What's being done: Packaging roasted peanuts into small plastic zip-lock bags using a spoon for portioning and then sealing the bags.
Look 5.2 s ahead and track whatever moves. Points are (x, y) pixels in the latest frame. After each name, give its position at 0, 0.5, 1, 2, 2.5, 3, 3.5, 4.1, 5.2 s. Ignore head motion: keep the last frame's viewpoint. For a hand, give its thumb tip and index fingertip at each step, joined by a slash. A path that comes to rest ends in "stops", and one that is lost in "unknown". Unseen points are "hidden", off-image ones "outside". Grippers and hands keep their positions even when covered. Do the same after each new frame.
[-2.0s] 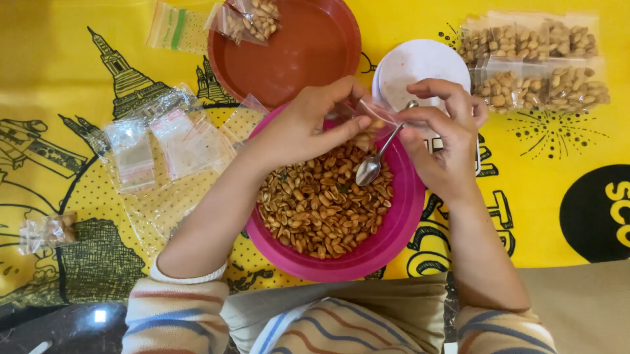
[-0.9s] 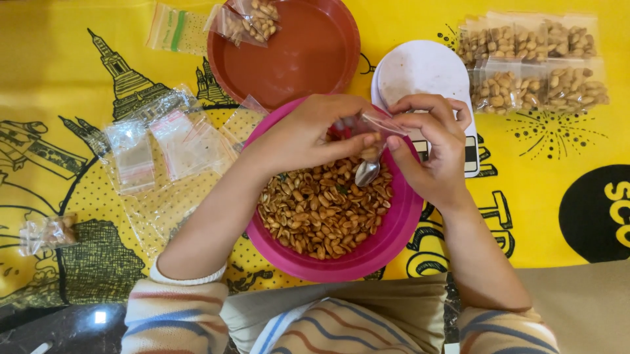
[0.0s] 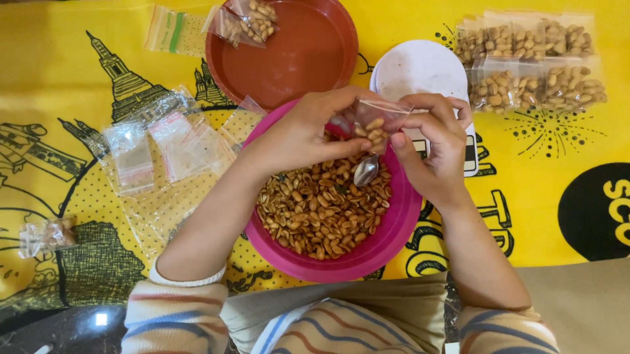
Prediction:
small zip-lock bag of peanuts: (376, 124) (387, 119) (386, 124) (387, 127) (385, 132) (379, 133) (378, 140) (437, 105) (425, 90)
left hand: (378, 147)/(391, 104) (374, 145)/(382, 104) (377, 148)/(384, 121) (377, 137)/(382, 124) (388, 134)/(388, 125) (378, 137)/(381, 124) (378, 132)/(376, 124) (372, 114)/(385, 92) (368, 109)/(380, 92)
right hand: (392, 130)/(389, 128) (381, 136)/(393, 133) (369, 141)/(384, 135) (374, 142)/(377, 129) (376, 139)/(382, 132) (376, 139)/(379, 128) (384, 135)/(380, 131) (455, 99)/(450, 93) (449, 81)/(446, 74)

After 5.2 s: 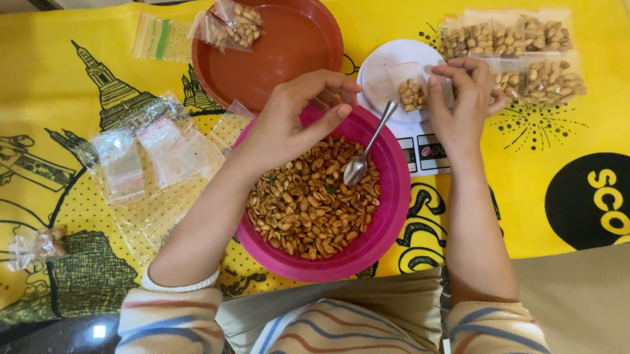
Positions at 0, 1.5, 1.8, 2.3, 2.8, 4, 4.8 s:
small zip-lock bag of peanuts: (409, 88) (409, 87) (408, 85) (413, 72) (362, 112) (352, 140) (342, 138)
left hand: (349, 108)/(361, 91) (349, 108)/(360, 91) (350, 110)/(361, 93) (352, 118)/(359, 100) (349, 109)/(347, 106) (365, 150)/(365, 129) (357, 142)/(357, 134)
right hand: (433, 78)/(430, 72) (402, 104)/(422, 75) (413, 101)/(418, 82) (413, 91)/(428, 70) (358, 138)/(377, 105) (368, 129)/(371, 131) (358, 138)/(363, 141)

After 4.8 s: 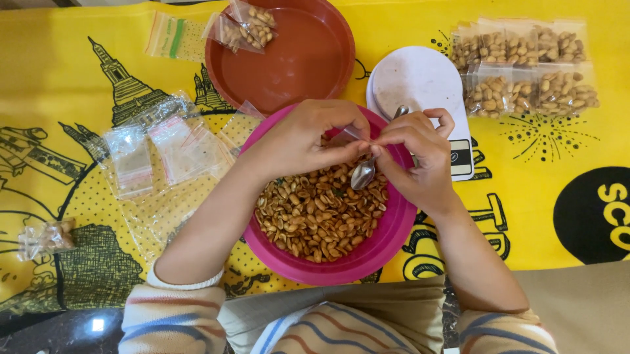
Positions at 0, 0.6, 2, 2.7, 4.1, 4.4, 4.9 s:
left hand: (368, 148)/(368, 140) (368, 149)/(369, 143) (368, 138)/(367, 141) (372, 150)/(374, 147) (375, 152)/(374, 135) (375, 156)/(374, 148) (369, 145)/(371, 153)
right hand: (368, 143)/(373, 147) (368, 144)/(373, 147) (371, 143)/(376, 148) (374, 141)/(379, 149) (380, 137)/(380, 148) (380, 137)/(381, 146) (373, 149)/(376, 151)

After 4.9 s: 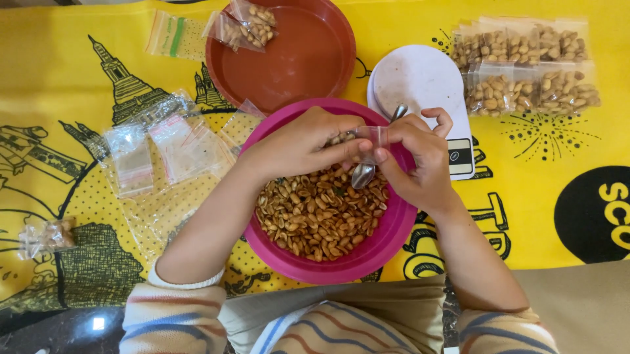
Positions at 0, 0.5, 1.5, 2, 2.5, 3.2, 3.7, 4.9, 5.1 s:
small zip-lock bag of peanuts: (357, 142) (359, 151) (359, 155) (359, 155) (359, 156) (359, 158) (355, 147) (386, 126) (389, 127)
left hand: (371, 144)/(373, 152) (369, 151)/(371, 162) (369, 153)/(365, 167) (367, 152)/(367, 165) (369, 154)/(370, 165) (367, 156)/(370, 165) (371, 150)/(373, 147) (376, 145)/(380, 109) (377, 145)/(378, 124)
right hand: (374, 148)/(377, 150) (374, 146)/(378, 150) (373, 144)/(378, 156) (374, 144)/(377, 154) (374, 142)/(376, 154) (375, 142)/(377, 157) (383, 134)/(384, 153) (370, 146)/(380, 140) (378, 145)/(386, 140)

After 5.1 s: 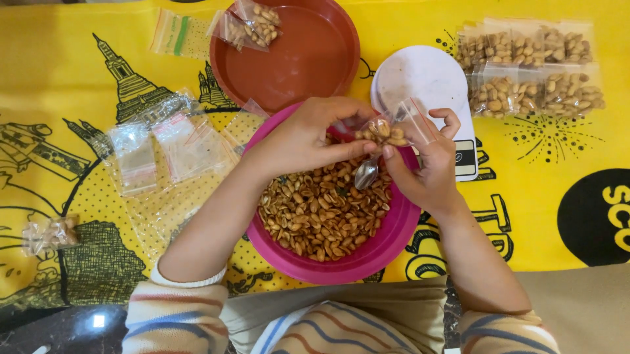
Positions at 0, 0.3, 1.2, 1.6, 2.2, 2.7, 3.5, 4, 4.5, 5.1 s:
small zip-lock bag of peanuts: (393, 128) (394, 129) (397, 135) (392, 140) (385, 141) (387, 140) (396, 128) (509, 55) (576, 64) (561, 86)
left hand: (380, 146)/(382, 124) (376, 145)/(375, 137) (377, 149)/(374, 145) (379, 145)/(380, 136) (377, 145)/(374, 137) (379, 144)/(377, 136) (383, 136)/(382, 124) (373, 131)/(384, 109) (369, 127)/(380, 109) (368, 126)/(379, 110)
right hand: (382, 146)/(390, 141) (379, 150)/(387, 144) (383, 147)/(384, 150) (381, 152)/(383, 153) (387, 141)/(383, 148) (387, 140)/(385, 144) (367, 151)/(379, 135) (488, 76)/(487, 78) (565, 84)/(583, 69) (554, 86)/(556, 80)

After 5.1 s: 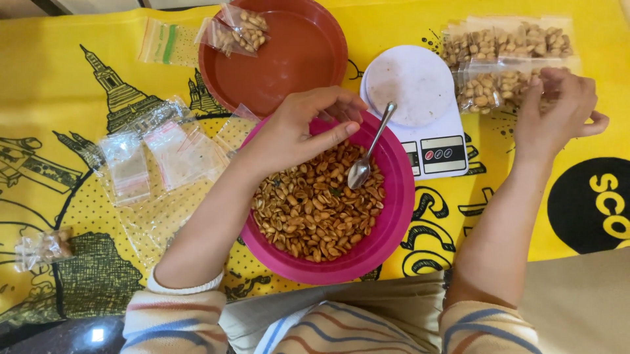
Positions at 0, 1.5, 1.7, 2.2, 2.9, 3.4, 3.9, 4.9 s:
empty clear zip-lock bag: (234, 130) (231, 112) (251, 86) (307, 108) (360, 129) (366, 124) (368, 126) (365, 137)
small metal spoon: (369, 151) (369, 151) (369, 151) (369, 151) (369, 151) (369, 151) (344, 164) (354, 178)
left hand: (357, 127)/(366, 111) (221, 105)/(226, 110) (241, 82)/(240, 80) (299, 116)/(307, 99) (362, 133)/(368, 115) (363, 120)/(368, 124) (348, 100)/(349, 110) (363, 174)/(357, 162)
right hand: (538, 80)/(539, 75) (516, 76)/(514, 73) (508, 71)/(504, 69) (437, 90)/(430, 89) (385, 129)/(381, 132) (376, 135)/(374, 138) (382, 130)/(383, 138) (356, 159)/(369, 162)

